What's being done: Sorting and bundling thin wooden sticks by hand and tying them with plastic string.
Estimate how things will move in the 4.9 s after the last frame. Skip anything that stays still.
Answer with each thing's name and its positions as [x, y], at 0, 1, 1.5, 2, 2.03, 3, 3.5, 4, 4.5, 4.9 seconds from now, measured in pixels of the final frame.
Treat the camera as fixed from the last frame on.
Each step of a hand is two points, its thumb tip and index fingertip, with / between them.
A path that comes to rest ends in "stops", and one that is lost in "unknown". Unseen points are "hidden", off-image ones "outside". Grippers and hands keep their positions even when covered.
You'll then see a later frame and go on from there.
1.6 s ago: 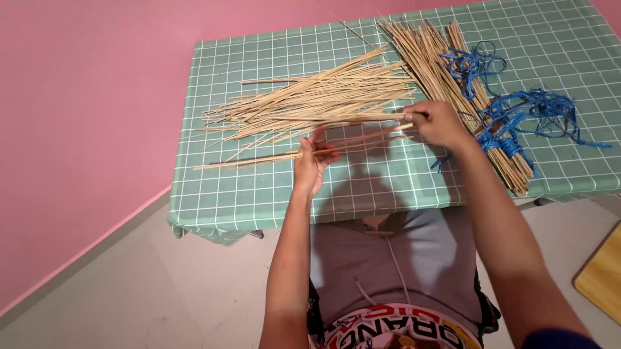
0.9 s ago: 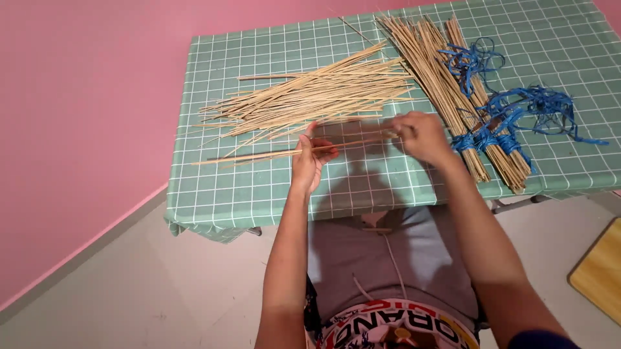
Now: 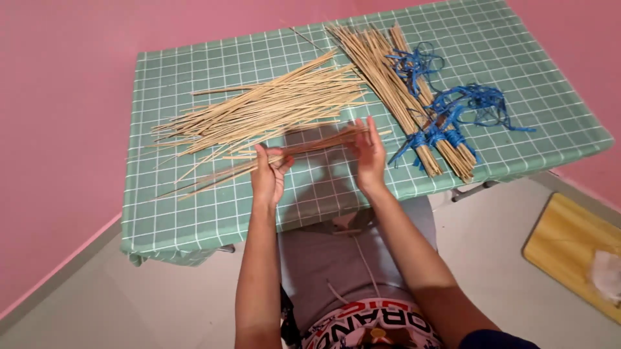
bunch of thin wooden sticks: [277, 157] [263, 166] [265, 166] [262, 166] [262, 165] [264, 162] [263, 163] [258, 165] stops
thin wooden stick: hidden [302, 130] [298, 81] [294, 141] [293, 148] hidden hidden hidden hidden hidden
right hand: [360, 136]/[372, 117] [365, 126]/[360, 128] [361, 118]/[359, 116] [346, 141]/[343, 139] [342, 146]/[340, 143] [362, 156]/[391, 122] [350, 160]/[374, 128] [359, 132]/[356, 117] [338, 128]/[337, 117] [347, 129]/[345, 123]

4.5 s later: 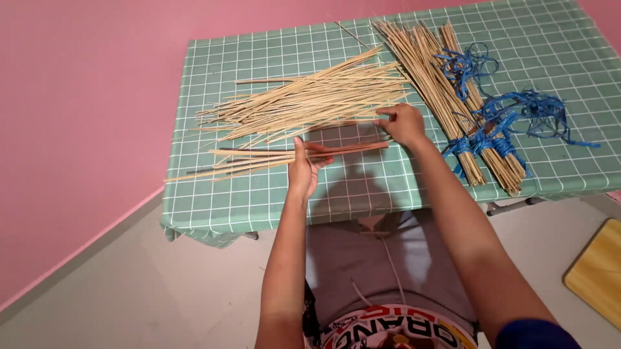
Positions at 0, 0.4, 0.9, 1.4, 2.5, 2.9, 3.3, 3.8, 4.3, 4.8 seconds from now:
thin wooden stick: hidden hidden [328, 117] [343, 116] [357, 120] [399, 113] [429, 105] [341, 143] hidden hidden
right hand: [378, 124]/[377, 113] [387, 125]/[385, 120] [399, 116]/[401, 109] [425, 109]/[431, 102] [456, 102]/[454, 97] [485, 90]/[475, 91] [510, 95]/[505, 98] [400, 129]/[413, 126] [396, 128]/[397, 119] [409, 118]/[411, 116]

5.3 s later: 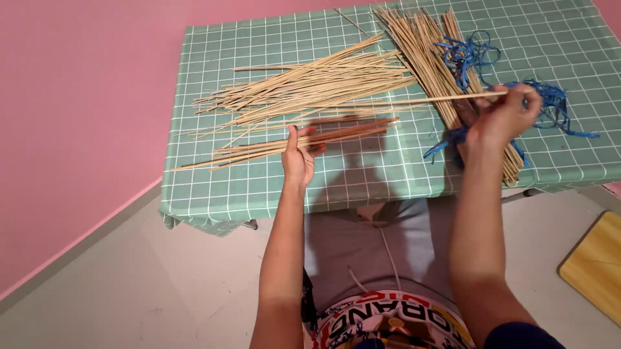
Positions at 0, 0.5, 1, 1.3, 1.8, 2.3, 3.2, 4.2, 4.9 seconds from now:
thin wooden stick: [408, 102] [360, 127] hidden hidden hidden hidden hidden hidden hidden
left hand: [288, 128]/[310, 128] [289, 126]/[313, 124] [287, 128]/[311, 131] [288, 127]/[312, 131] [300, 125]/[318, 120] [295, 128]/[313, 129] [293, 125]/[314, 130] [305, 129]/[323, 137] [303, 132]/[322, 142]
right hand: [514, 87]/[522, 90] [428, 110]/[443, 108] [414, 102]/[412, 96] [400, 112]/[396, 110] [404, 96]/[395, 93] [370, 125]/[373, 118] [391, 139]/[414, 112] [408, 111]/[393, 115] [404, 122]/[388, 134]

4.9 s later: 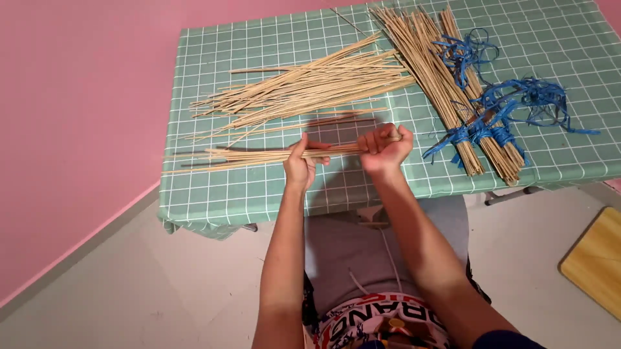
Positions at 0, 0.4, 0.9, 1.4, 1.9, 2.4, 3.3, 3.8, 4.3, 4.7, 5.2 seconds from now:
thin wooden stick: [291, 127] [291, 127] [291, 127] [346, 120] [314, 140] hidden hidden hidden hidden hidden hidden
thin wooden stick: hidden hidden hidden hidden hidden [337, 119] [337, 119] [378, 115] [321, 160] [300, 140] [300, 141]
left hand: [302, 134]/[322, 145] [293, 134]/[315, 143] [293, 137]/[315, 146] [293, 134]/[314, 137] [296, 135]/[316, 136] [291, 130]/[311, 133] [292, 132]/[314, 139] [293, 134]/[314, 133] [294, 134]/[315, 132] [287, 134]/[314, 129] [278, 137]/[312, 132]
right hand: [404, 124]/[388, 135] [405, 95]/[398, 91] [361, 119]/[358, 118] [430, 99]/[423, 96] [391, 128]/[388, 123] [403, 136]/[429, 100] [378, 120]/[377, 117] [445, 108]/[441, 100] [388, 141]/[382, 135] [388, 140]/[385, 136] [396, 142]/[391, 137]

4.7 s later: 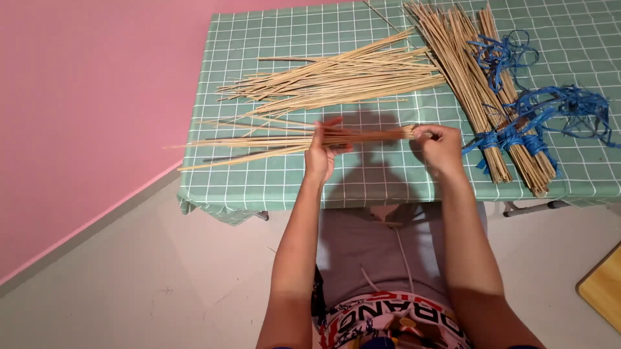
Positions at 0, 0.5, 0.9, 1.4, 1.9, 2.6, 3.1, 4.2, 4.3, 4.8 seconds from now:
thin wooden stick: hidden hidden hidden hidden hidden hidden hidden [375, 105] [393, 108] [363, 125]
left hand: [312, 123]/[339, 119] [303, 125]/[337, 122] [329, 122]/[346, 129] [328, 120]/[340, 124] [330, 122]/[342, 128] [337, 130]/[348, 137] [333, 128]/[341, 134] [326, 126]/[338, 130] [326, 127]/[338, 129] [330, 122]/[343, 119]
right hand: [417, 136]/[413, 132] [425, 140]/[419, 133] [415, 132]/[412, 126] [449, 117]/[437, 116] [434, 119]/[411, 120] [439, 128]/[419, 137] [438, 121]/[421, 128] [472, 86]/[474, 87] [498, 83]/[504, 85] [458, 115]/[462, 113]

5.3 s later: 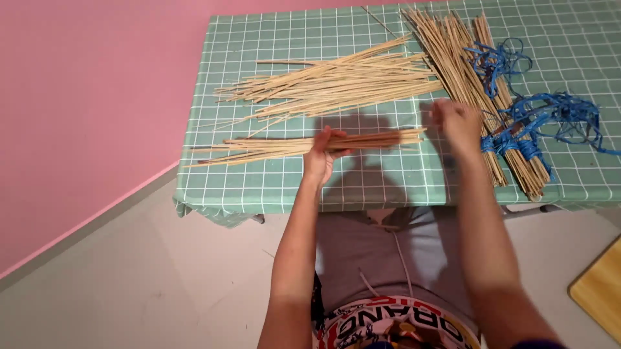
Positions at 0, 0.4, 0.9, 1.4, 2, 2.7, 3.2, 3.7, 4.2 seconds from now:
thin wooden stick: hidden hidden [341, 100] [336, 120] hidden hidden hidden hidden hidden
left hand: [322, 126]/[340, 132] [321, 123]/[338, 130] [322, 123]/[339, 128] [329, 122]/[341, 120] [321, 124]/[331, 129] [324, 129]/[327, 115] [319, 128]/[333, 131] [318, 128]/[337, 137] [323, 126]/[333, 119]
right hand: [438, 98]/[433, 104] [417, 107]/[411, 92] [417, 94]/[411, 93] [405, 124]/[398, 121] [430, 129]/[428, 113] [460, 113]/[456, 110] [439, 106]/[433, 105] [421, 116]/[417, 115] [426, 136]/[420, 130]

